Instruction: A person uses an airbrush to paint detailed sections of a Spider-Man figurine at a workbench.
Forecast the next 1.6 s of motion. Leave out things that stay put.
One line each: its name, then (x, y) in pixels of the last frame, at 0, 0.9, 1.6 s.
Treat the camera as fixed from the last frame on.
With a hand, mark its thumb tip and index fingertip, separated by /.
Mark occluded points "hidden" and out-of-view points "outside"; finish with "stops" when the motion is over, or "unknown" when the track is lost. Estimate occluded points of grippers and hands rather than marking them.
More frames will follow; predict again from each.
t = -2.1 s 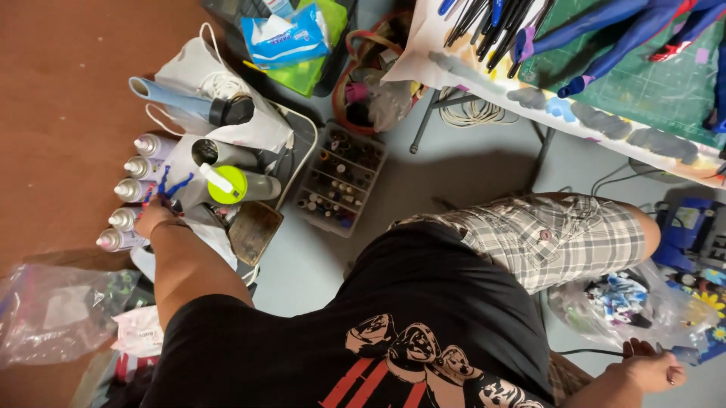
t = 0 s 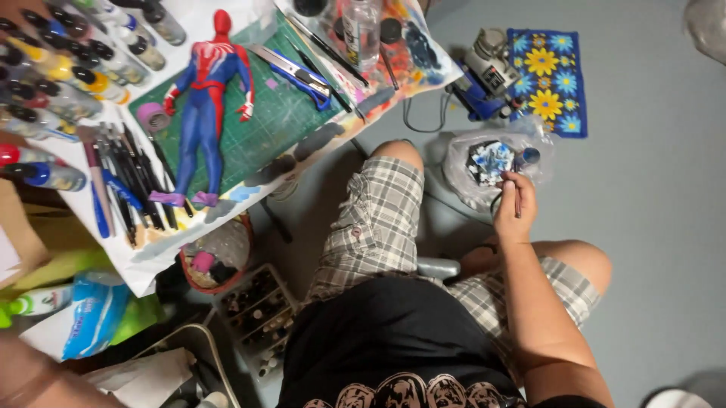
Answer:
airbrush with paint cup: (518, 181) (531, 168) (531, 170)
right hand: (511, 183)/(507, 174) (528, 168)/(524, 161) (528, 169)/(524, 162)

